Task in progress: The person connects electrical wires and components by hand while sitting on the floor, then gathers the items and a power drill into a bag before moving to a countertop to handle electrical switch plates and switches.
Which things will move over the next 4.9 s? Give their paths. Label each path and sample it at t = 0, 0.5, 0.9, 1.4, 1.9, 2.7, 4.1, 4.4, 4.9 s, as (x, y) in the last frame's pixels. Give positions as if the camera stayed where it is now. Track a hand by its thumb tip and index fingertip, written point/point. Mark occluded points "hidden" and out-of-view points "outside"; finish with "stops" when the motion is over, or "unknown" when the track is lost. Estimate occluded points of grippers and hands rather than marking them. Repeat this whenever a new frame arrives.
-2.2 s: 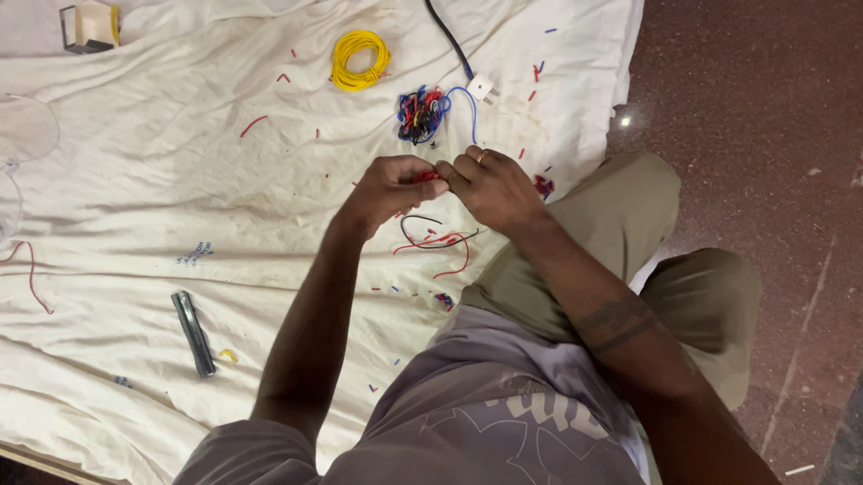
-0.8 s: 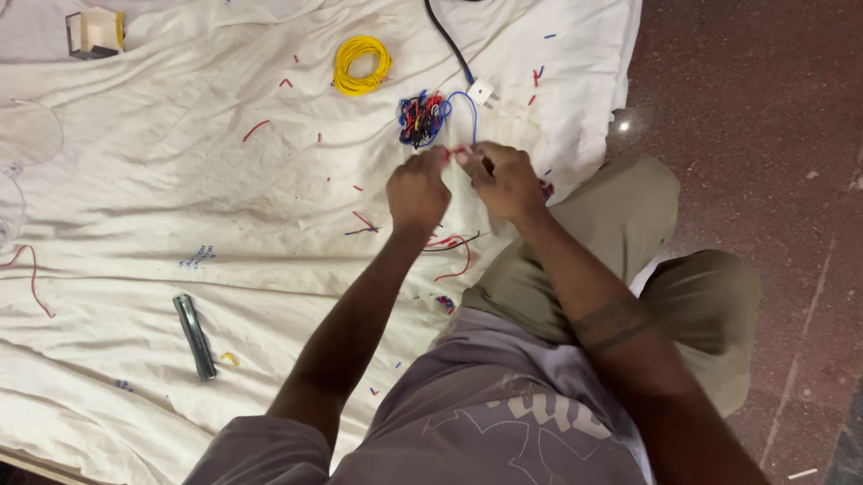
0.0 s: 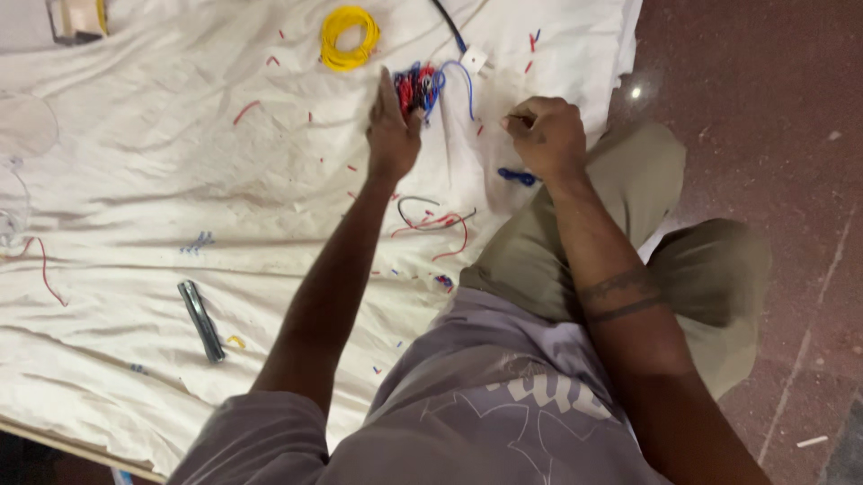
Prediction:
black wire: (414, 222) (427, 213) (438, 171) (465, 160) (491, 148) (438, 166) (486, 117) (497, 122) (516, 152)
red wire: (457, 225) (457, 225) (442, 156) (472, 185) (450, 197) (416, 216) stops
left hand: (419, 111)/(381, 70) (422, 210)/(419, 197) (419, 164)/(412, 165) (441, 180)/(445, 176) (454, 162)/(465, 161) (418, 125)/(434, 121) (446, 126)/(454, 108) (447, 117)/(458, 107) (461, 149)/(473, 145)
right hand: (504, 119)/(512, 117) (510, 188)/(514, 173) (460, 153)/(459, 117) (462, 167)/(461, 104) (489, 128)/(467, 114) (460, 174)/(447, 169) (461, 161)/(458, 157) (456, 151)/(464, 142) (465, 160)/(463, 124)

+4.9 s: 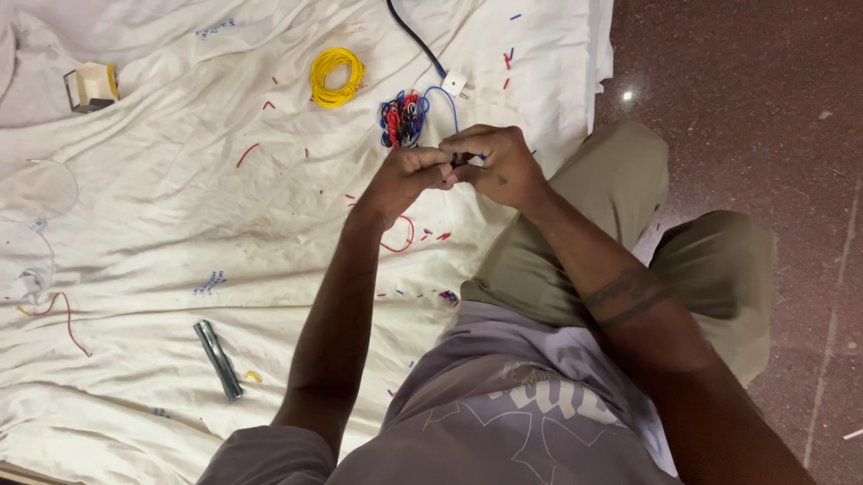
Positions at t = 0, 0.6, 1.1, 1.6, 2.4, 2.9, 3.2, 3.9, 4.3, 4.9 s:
black wire: (457, 160) (435, 190) (435, 186) (447, 157) (452, 175) (425, 159) (423, 167) (429, 176) (430, 167) (418, 197)
left hand: (445, 167)/(457, 163) (434, 185)/(443, 188) (422, 173)/(418, 166) (402, 149)/(422, 160) (430, 172)/(435, 169) (414, 154)/(416, 153) (409, 165)/(419, 154) (421, 180)/(433, 180) (416, 175)/(430, 164) (409, 194)/(410, 209)
right hand: (449, 177)/(443, 144) (441, 186)/(427, 173) (440, 185)/(426, 170) (452, 146)/(451, 141) (453, 160)/(453, 161) (436, 169)/(430, 145) (444, 170)/(434, 153) (445, 172)/(444, 175) (439, 175)/(446, 168) (432, 201)/(435, 189)

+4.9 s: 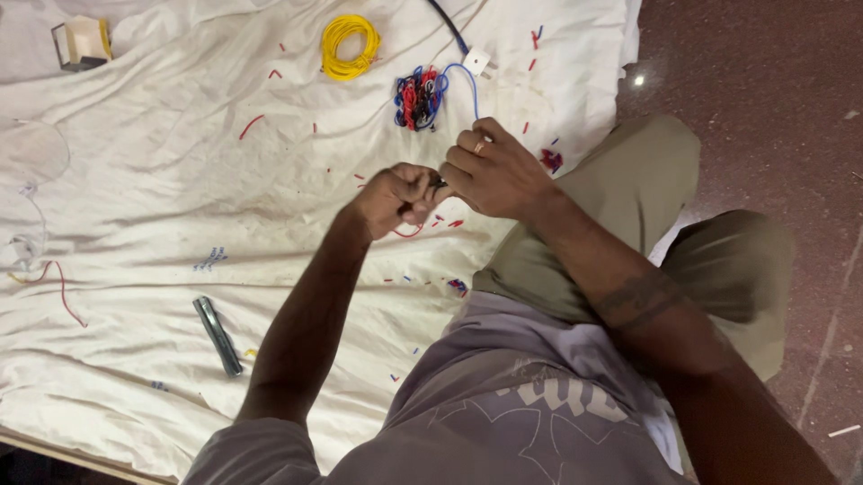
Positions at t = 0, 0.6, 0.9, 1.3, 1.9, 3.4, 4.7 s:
black wire: (438, 183) (441, 150) (432, 125) (423, 107) (433, 107) stops
blue wire: (469, 75) (469, 75) (469, 75) (469, 75) (469, 75) (423, 153) (444, 165)
left hand: (427, 178)/(427, 195) (429, 162)/(438, 152) (447, 141)/(441, 136) (435, 111)/(415, 115) (424, 130)/(421, 133) (400, 125)/(416, 117) (432, 166)/(447, 172)
right hand: (453, 188)/(458, 176) (447, 146)/(459, 172) (450, 139)/(474, 148) (481, 119)/(500, 124) (511, 96)/(519, 106) (456, 184)/(445, 176) (464, 163)/(450, 148)

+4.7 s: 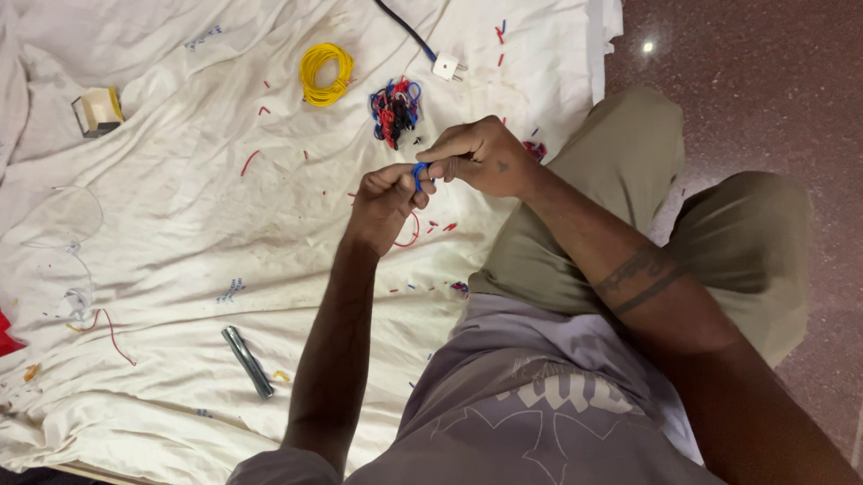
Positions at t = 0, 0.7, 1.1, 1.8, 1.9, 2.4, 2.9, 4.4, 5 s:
red wire: (415, 230) (415, 230) (415, 230) (415, 230) (415, 230) (415, 230) (415, 230) (418, 228) (431, 166)
blue wire: (418, 174) (422, 177) (415, 171) (417, 177) (415, 183) (423, 170) (403, 100) (407, 114) (407, 114)
left hand: (409, 176)/(426, 179) (408, 180)/(416, 177) (413, 174)/(419, 181) (407, 183)/(405, 187) (408, 188)/(405, 194) (417, 175)/(412, 177) (410, 108)/(406, 117) (424, 212)/(405, 219) (422, 175)/(433, 188)
right hand: (436, 169)/(420, 157) (438, 170)/(426, 165) (433, 172)/(427, 163) (427, 194)/(432, 170) (424, 195)/(437, 180) (427, 154)/(446, 181) (480, 111)/(490, 110) (464, 155)/(467, 144) (446, 151)/(444, 146)

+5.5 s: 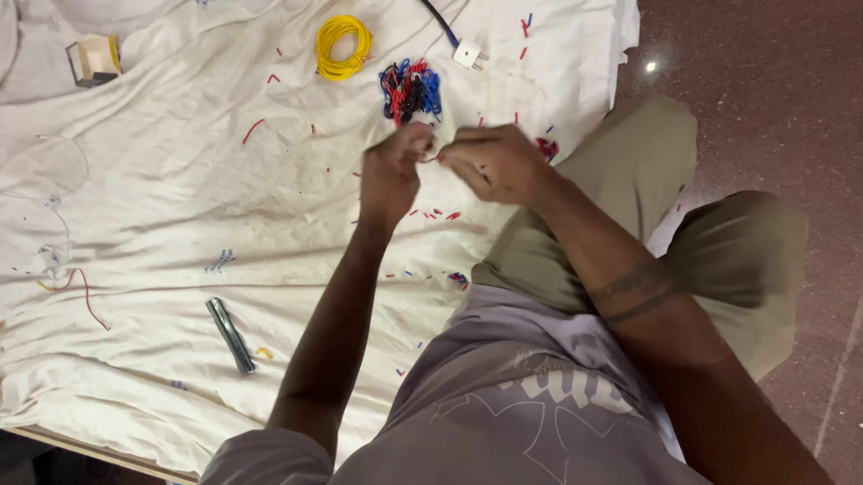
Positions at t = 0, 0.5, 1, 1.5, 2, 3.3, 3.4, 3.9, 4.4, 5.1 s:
red wire: (430, 158) (434, 139) (465, 157) (444, 125) (452, 147) (436, 157) (450, 156) (466, 131) (487, 140) (484, 138)
left hand: (409, 141)/(424, 125) (436, 141)/(448, 129) (455, 166)/(468, 157) (446, 133)/(447, 117) (444, 149)/(451, 140) (433, 165)/(440, 157) (441, 161)/(442, 156) (443, 141)/(448, 137) (445, 167)/(445, 164) (437, 157)/(437, 155)
right hand: (449, 168)/(444, 162) (452, 156)/(452, 151) (470, 111)/(473, 105) (452, 160)/(466, 163) (438, 173)/(436, 136) (443, 160)/(439, 151) (441, 159)/(445, 156) (428, 157)/(427, 134) (453, 152)/(455, 162) (441, 155)/(452, 164)

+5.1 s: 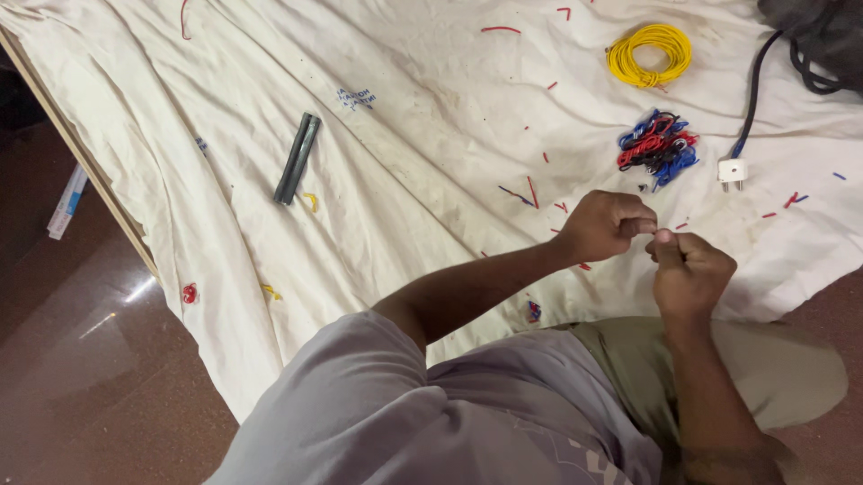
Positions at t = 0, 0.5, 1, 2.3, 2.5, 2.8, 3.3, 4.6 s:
red wire: (655, 233) (777, 167) stops
red wire with yellow end: (183, 16) (183, 16) (183, 16) outside outside outside (371, 62) (634, 182)
left hand: (650, 226)/(652, 225) (534, 126)/(539, 102) (240, 39)/(202, 36) (237, 43)/(221, 37) (251, 46)/(241, 40) (213, 46)/(211, 44) (412, 74)/(428, 79) (664, 158)/(675, 169)
right hand: (662, 232)/(656, 243) (607, 195)/(611, 189) (446, 260)/(483, 171) (457, 261)/(482, 173) (452, 260)/(477, 177) (457, 259)/(488, 176) (456, 262)/(486, 174) (598, 206)/(593, 197)

